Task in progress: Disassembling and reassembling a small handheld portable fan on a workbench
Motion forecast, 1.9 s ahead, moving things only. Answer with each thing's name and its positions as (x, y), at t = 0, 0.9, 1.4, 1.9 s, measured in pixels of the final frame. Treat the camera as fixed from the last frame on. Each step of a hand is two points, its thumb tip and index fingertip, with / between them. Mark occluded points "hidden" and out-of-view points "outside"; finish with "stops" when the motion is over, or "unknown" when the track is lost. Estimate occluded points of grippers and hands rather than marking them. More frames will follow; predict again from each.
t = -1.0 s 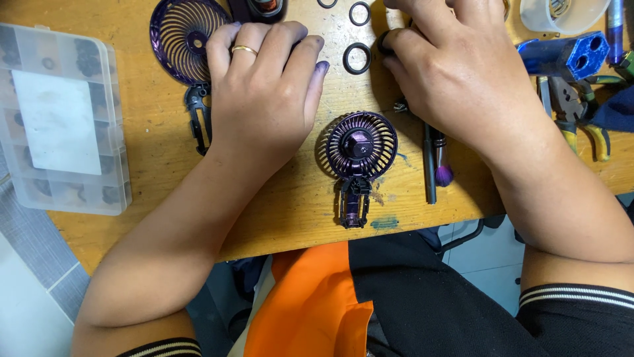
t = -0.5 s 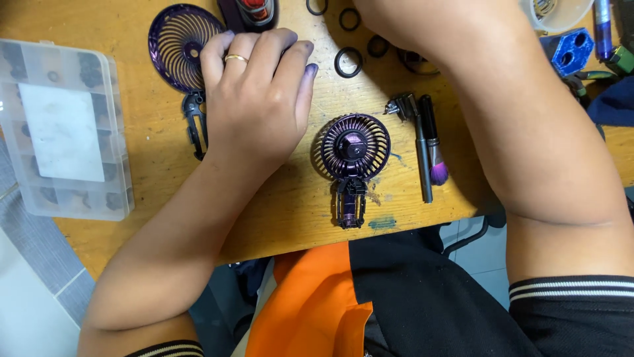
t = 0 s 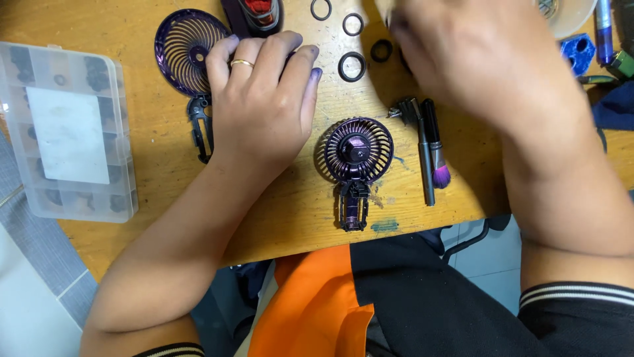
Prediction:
thin black rubber O-ring: (353, 24) (353, 24) (370, 30) (387, 36)
right hand: (409, 23)/(424, 22) (390, 44)/(412, 54) unknown

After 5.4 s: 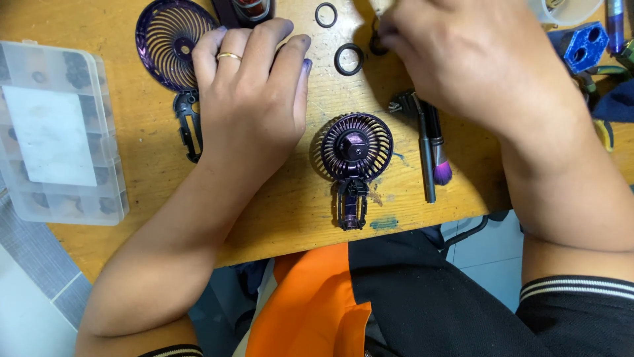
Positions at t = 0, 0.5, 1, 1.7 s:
small thick black rubber ring: (379, 44) (380, 42) (381, 44) (373, 97)
left hand: (299, 56)/(301, 41) (299, 56)/(301, 41) (302, 55)/(302, 41) (267, 157)/(254, 19)
right hand: (397, 32)/(410, 29) (390, 50)/(408, 39) (387, 48)/(413, 48) (375, 110)/(389, 100)

